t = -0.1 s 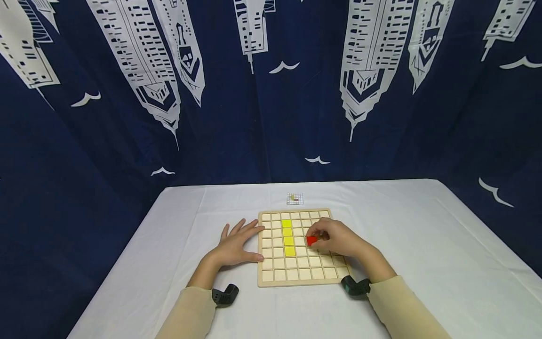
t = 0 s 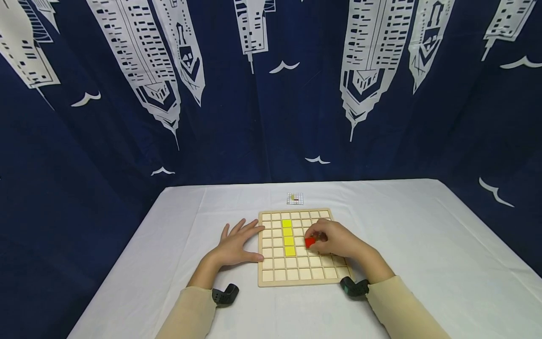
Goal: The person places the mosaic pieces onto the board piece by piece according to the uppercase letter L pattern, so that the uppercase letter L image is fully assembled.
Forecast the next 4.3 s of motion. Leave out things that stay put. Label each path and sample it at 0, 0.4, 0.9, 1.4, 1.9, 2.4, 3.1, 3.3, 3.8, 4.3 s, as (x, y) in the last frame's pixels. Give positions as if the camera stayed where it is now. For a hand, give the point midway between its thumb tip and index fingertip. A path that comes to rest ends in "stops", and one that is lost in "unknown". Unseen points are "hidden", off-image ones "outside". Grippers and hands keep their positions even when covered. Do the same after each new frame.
red square mosaic tile: (310, 242) (306, 247) (303, 249) stops
right hand: (314, 245) (309, 249) (308, 252) (305, 253) (307, 250) (323, 236) (347, 235) (349, 238) (352, 245) (352, 245)

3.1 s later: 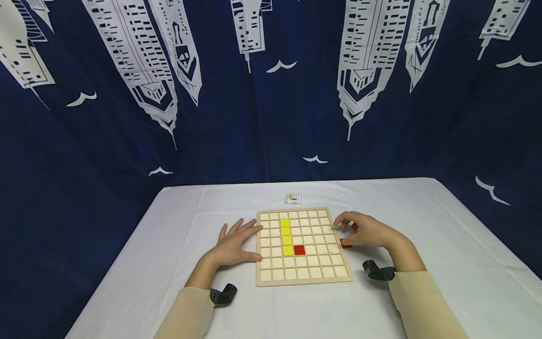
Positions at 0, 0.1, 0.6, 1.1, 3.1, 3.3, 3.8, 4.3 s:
red square mosaic tile: (346, 243) (346, 243) (346, 243) (344, 242) (327, 239) (323, 241) (315, 247) (312, 248)
right hand: (344, 235) (347, 237) (350, 244) (350, 245) (332, 242) (328, 244) (321, 249) (317, 250)

